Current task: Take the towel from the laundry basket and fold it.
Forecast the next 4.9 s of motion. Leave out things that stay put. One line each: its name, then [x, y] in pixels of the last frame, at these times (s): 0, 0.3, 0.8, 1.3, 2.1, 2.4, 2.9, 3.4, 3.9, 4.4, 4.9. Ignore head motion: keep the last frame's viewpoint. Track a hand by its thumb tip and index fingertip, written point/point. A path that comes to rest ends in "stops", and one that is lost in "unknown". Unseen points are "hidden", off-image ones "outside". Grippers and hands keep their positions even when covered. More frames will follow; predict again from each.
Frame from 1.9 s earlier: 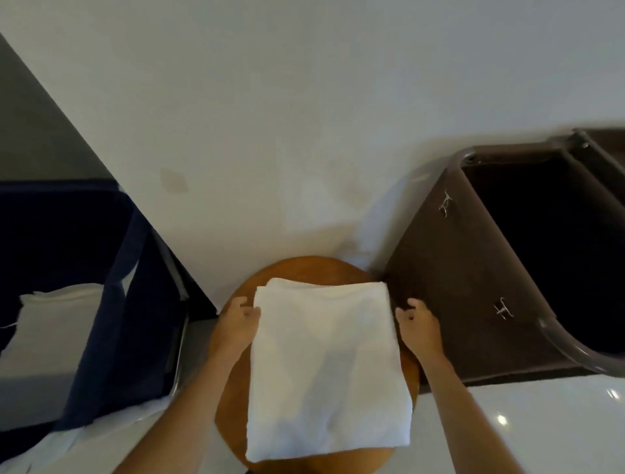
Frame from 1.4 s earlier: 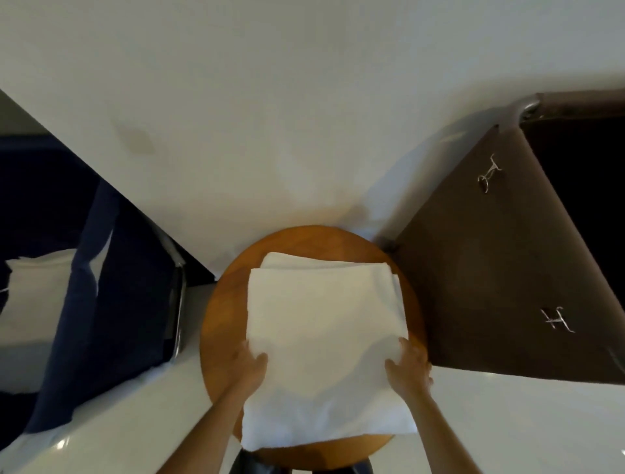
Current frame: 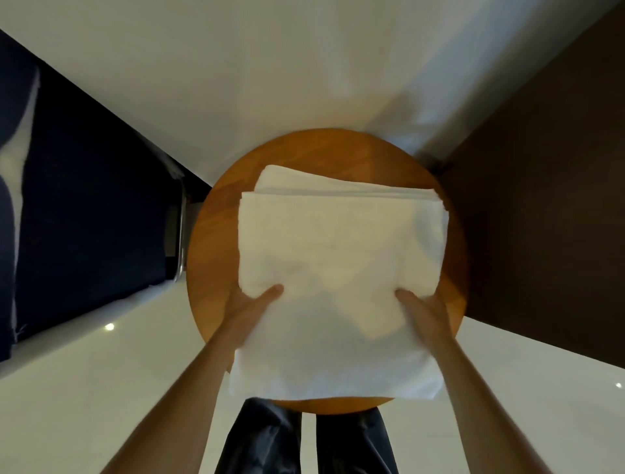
stack of fluffy white towels: [339, 290] [341, 290] [355, 338] [384, 435] outside outside outside outside outside outside outside
left hand: [283, 284]/[260, 273] [279, 284]/[268, 277] [310, 330]/[262, 304] [327, 445]/[256, 388] outside outside outside outside outside outside outside
right hand: [392, 291]/[415, 283] [398, 298]/[406, 287] [404, 326]/[437, 297] [438, 408]/[479, 367] outside outside outside outside outside outside outside

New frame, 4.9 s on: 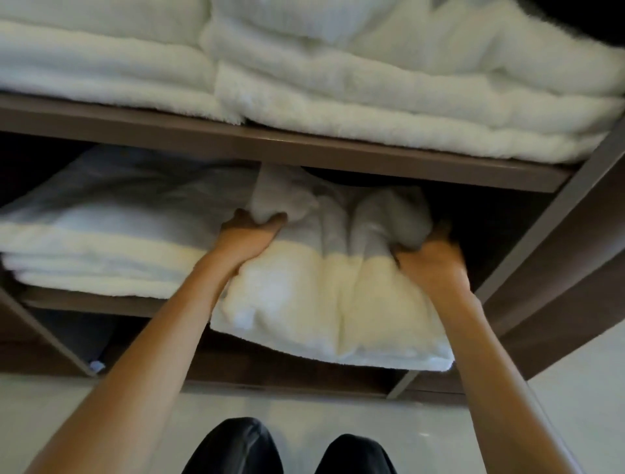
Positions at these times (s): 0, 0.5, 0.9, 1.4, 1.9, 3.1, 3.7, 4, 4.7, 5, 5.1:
stack of fluffy white towels: [337, 274] [338, 274] [340, 257] [341, 259] [341, 259] [341, 259] [341, 259] [341, 259] hidden hidden hidden
left hand: [287, 210]/[252, 210] [291, 251]/[264, 239] [286, 217]/[258, 215] [295, 233]/[290, 217] [292, 249]/[288, 220] unknown
right hand: [389, 239]/[432, 222] [386, 263]/[411, 263] [388, 222]/[419, 208] [390, 245]/[400, 233] [380, 255]/[402, 238] unknown

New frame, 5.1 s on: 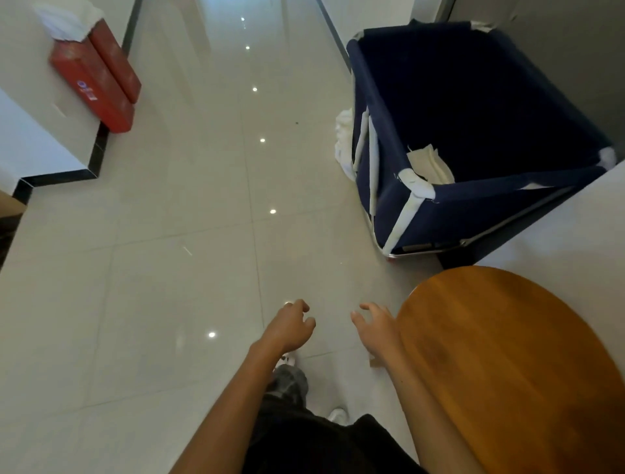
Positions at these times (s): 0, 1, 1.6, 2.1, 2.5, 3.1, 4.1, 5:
left hand: [312, 316]/[306, 305] [362, 123]/[361, 126] [421, 108]/[420, 114] [407, 117]/[405, 123] [385, 151]/[383, 151] [364, 167]/[366, 162] [370, 166]/[367, 163] [378, 161]/[376, 162]
right hand: [353, 310]/[359, 305] [388, 120]/[393, 123] [440, 119]/[442, 127] [422, 137]/[424, 147] [401, 180]/[404, 190] [389, 221]/[402, 233] [390, 225]/[394, 237] [398, 214]/[399, 220]

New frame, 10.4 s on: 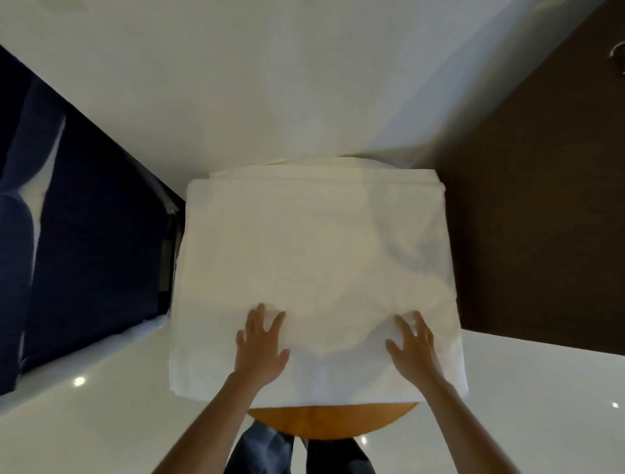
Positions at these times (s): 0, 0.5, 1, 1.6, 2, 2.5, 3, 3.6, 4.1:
thin white cloths with loose thread: [317, 283] [317, 283] [321, 282] [326, 277] [370, 280] [351, 290] [322, 289] [312, 289] [303, 289]
left hand: [288, 343]/[278, 305] [331, 325]/[325, 296] [393, 298]/[383, 283] [439, 257]/[422, 252] [493, 246]/[474, 244] [347, 253]/[339, 248] [301, 269]/[293, 269] [253, 275]/[261, 273] [270, 331]/[265, 331]
right hand: [388, 337]/[398, 311] [435, 351]/[459, 327] [435, 339]/[447, 322] [426, 350]/[445, 313] [496, 353]/[504, 328] [343, 357]/[344, 341] [303, 352]/[314, 338] [244, 358]/[273, 336] [307, 360]/[338, 334]

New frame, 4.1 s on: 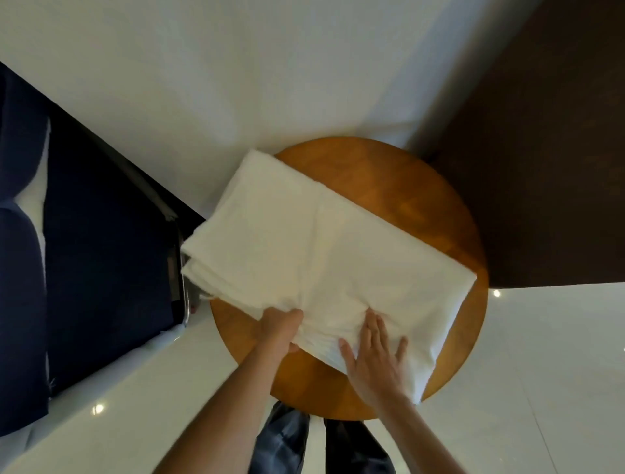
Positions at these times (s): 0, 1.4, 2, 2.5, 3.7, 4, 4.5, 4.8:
thin white cloths with loose thread: [327, 269] [346, 289] [349, 288] [353, 290] [346, 343] [349, 384] outside outside
left hand: [299, 318]/[293, 319] [280, 289]/[245, 269] [265, 281]/[207, 292] [268, 288]/[243, 266] [227, 322]/[188, 277] [208, 367]/[169, 308] outside outside
right hand: [348, 338]/[370, 310] [401, 278]/[414, 259] [424, 270]/[463, 261] [431, 280]/[443, 263] [450, 329]/[481, 304] [481, 363]/[506, 333] outside outside

